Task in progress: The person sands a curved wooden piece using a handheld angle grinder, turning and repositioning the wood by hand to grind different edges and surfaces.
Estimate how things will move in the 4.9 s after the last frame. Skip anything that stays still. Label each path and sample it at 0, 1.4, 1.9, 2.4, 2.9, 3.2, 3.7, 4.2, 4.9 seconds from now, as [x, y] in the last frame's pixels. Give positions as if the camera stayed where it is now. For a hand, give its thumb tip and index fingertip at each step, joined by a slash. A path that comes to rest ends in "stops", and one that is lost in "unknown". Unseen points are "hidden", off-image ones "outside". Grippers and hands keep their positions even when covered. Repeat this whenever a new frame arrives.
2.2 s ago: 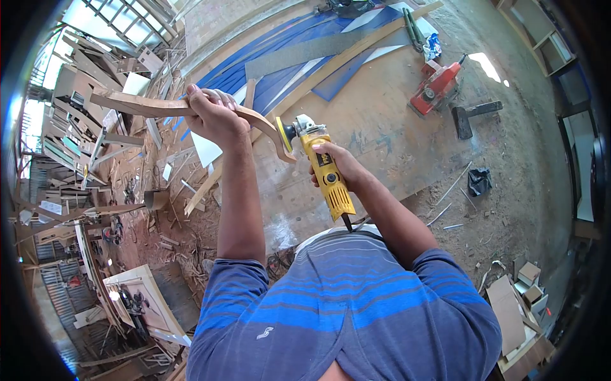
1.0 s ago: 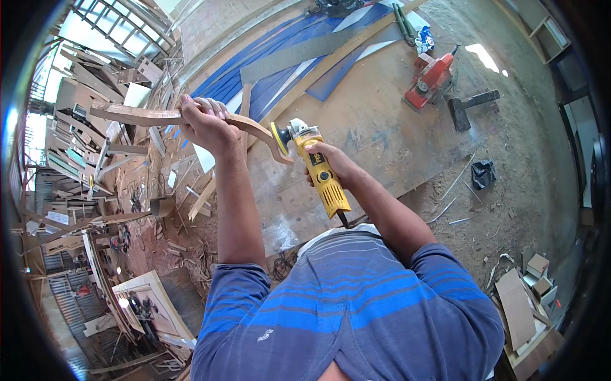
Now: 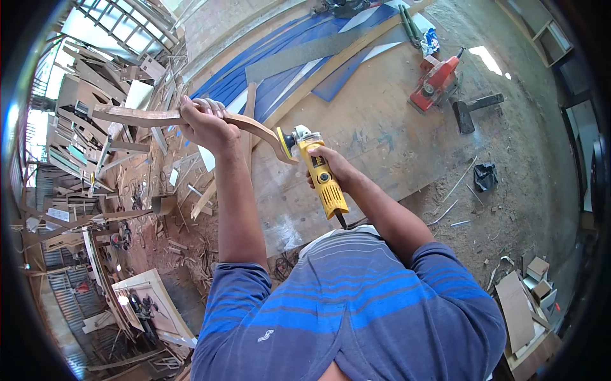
curved wooden piece: [236, 121] [181, 111] [186, 105] [187, 103] [181, 112] [182, 114] [178, 115] [186, 112] [187, 113]
left hand: [182, 96]/[197, 112] [185, 92]/[200, 104] [192, 86]/[204, 97] [195, 84]/[207, 97] [188, 91]/[203, 107] [187, 94]/[200, 106] [188, 96]/[200, 110] [196, 93]/[206, 109] [196, 93]/[209, 109]

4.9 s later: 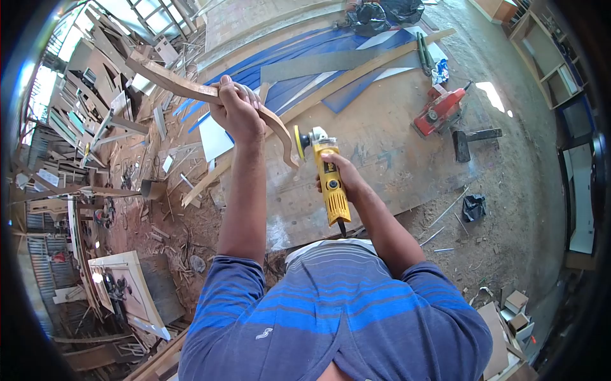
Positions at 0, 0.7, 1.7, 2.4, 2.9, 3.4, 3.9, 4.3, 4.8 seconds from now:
curved wooden piece: [212, 94] [217, 92] [216, 92] [214, 93] [214, 91] [214, 92] [209, 95] [214, 92] [227, 93]
yellow angle grinder: [329, 177] [330, 180] [331, 178] [335, 174] [330, 179] [327, 186] [329, 177] [327, 182] [342, 168]
left hand: [225, 77]/[234, 94] [229, 75]/[241, 96] [230, 74]/[238, 91] [229, 75]/[238, 91] [228, 73]/[237, 91] [228, 75]/[236, 93] [221, 78]/[230, 95] [228, 75]/[236, 92] [179, 71]/[210, 67]
right hand: [325, 155]/[320, 166] [323, 158]/[317, 170] [324, 157]/[320, 168] [328, 151]/[321, 162] [323, 158]/[318, 168] [321, 166]/[316, 176] [321, 154]/[318, 163] [321, 160]/[316, 170] [335, 146]/[332, 152]

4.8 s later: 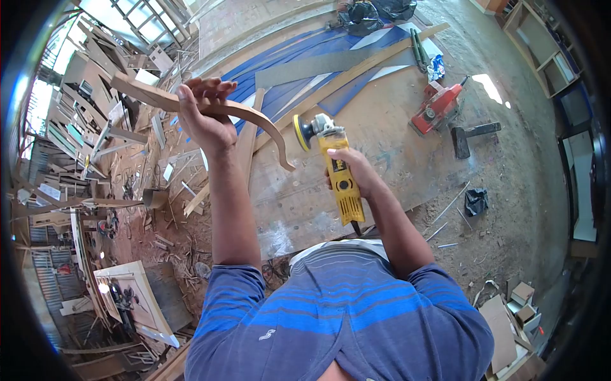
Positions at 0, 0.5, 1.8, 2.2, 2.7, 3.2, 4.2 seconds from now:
curved wooden piece: [220, 108] [210, 108] [202, 114] [202, 114] [202, 114] [221, 113] [227, 113]
yellow angle grinder: [340, 173] [328, 161] [319, 168] [319, 179] [326, 175] [323, 170] [327, 164]
left hand: [169, 89]/[201, 82] [172, 103]/[209, 101] [163, 109]/[202, 107] [164, 111]/[202, 109] [166, 113]/[205, 106] [177, 107]/[211, 100] [186, 106]/[224, 99]
right hand: [332, 152]/[329, 158] [311, 134]/[312, 141] [305, 144]/[305, 152] [310, 158]/[306, 168] [317, 154]/[313, 163] [307, 145]/[304, 147] [308, 135]/[309, 139]

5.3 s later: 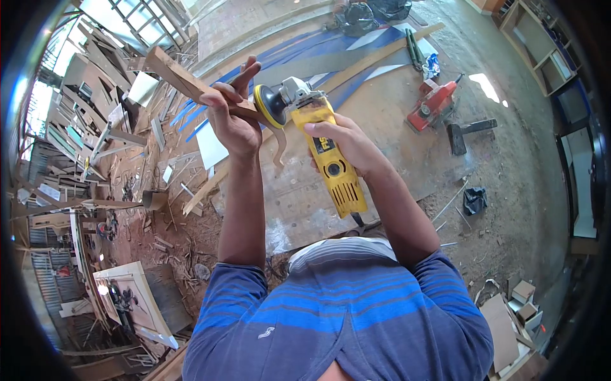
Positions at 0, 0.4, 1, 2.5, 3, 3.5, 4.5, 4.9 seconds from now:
curved wooden piece: [235, 109] [229, 108] [234, 105] [227, 103] [216, 103] [215, 107] stops
yellow angle grinder: [327, 155] [329, 158] [327, 152] [328, 158] [321, 163] stops
left hand: [198, 98]/[234, 95] [191, 101]/[231, 99] [195, 97]/[235, 99] [191, 99]/[231, 97] [181, 101]/[220, 98] [175, 102]/[214, 98] stops
right hand: [309, 125]/[308, 130] [314, 133]/[315, 143] [311, 123]/[311, 132] [315, 135]/[313, 147] [309, 141]/[308, 152] [299, 134]/[300, 139] [304, 136]/[305, 146] [306, 139]/[306, 151]

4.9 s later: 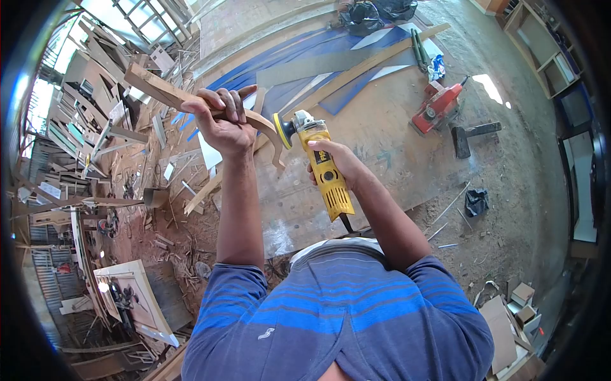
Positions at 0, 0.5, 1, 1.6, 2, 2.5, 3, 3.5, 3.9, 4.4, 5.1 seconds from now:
curved wooden piece: [218, 113] [219, 111] [214, 113] [215, 115] [217, 111] [214, 111] [235, 104] [217, 129] [209, 168] [174, 181] [176, 184]
yellow angle grinder: [325, 166] [328, 165] [322, 168] [322, 163] [323, 169] [321, 168] [342, 166] [382, 158] [393, 152] [383, 173] [379, 200]
left hand: [178, 109]/[219, 104] [179, 108]/[220, 105] [175, 109]/[215, 107] [176, 110]/[217, 108] [176, 106]/[217, 104] [174, 109]/[213, 106] [266, 114]/[265, 108] [203, 122]/[217, 114] [190, 167]/[209, 155] [184, 174]/[195, 165] [178, 183]/[187, 168]
right hand: [312, 143]/[311, 154] [316, 140]/[313, 150] [310, 143]/[308, 154] [311, 139]/[309, 149] [309, 144]/[308, 150] [310, 146]/[308, 158] [336, 143]/[332, 155] [380, 136]/[372, 148] [389, 130]/[381, 140] [379, 152]/[376, 161] [376, 177]/[376, 182]

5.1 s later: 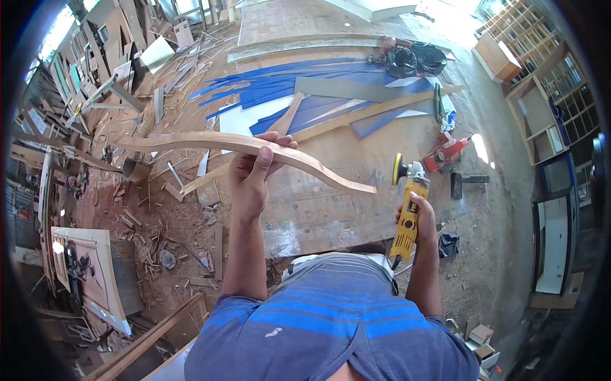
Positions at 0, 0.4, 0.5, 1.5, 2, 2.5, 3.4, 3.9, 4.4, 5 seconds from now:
curved wooden piece: [258, 147] [270, 148] [276, 149] [311, 127] [348, 126] [367, 130] [397, 127] [405, 128] stops
yellow angle grinder: [410, 213] [417, 203] [420, 201] [410, 185] [409, 183] [404, 176] [421, 171] [427, 170] stops
left hand: [266, 146]/[275, 136] [326, 163]/[319, 147] [332, 163]/[324, 148] [322, 117]/[313, 108] [302, 90]/[313, 115] [281, 103]/[305, 101] [353, 79]/[361, 100] [376, 82]/[374, 100] [383, 86]/[376, 103] [378, 90]/[374, 105]
right hand: [414, 194]/[408, 199] [417, 184]/[412, 189] [419, 182]/[413, 186] [407, 167]/[401, 169] [405, 164]/[398, 165] [398, 156]/[390, 160] [413, 148]/[399, 144] [418, 152]/[405, 143] stops

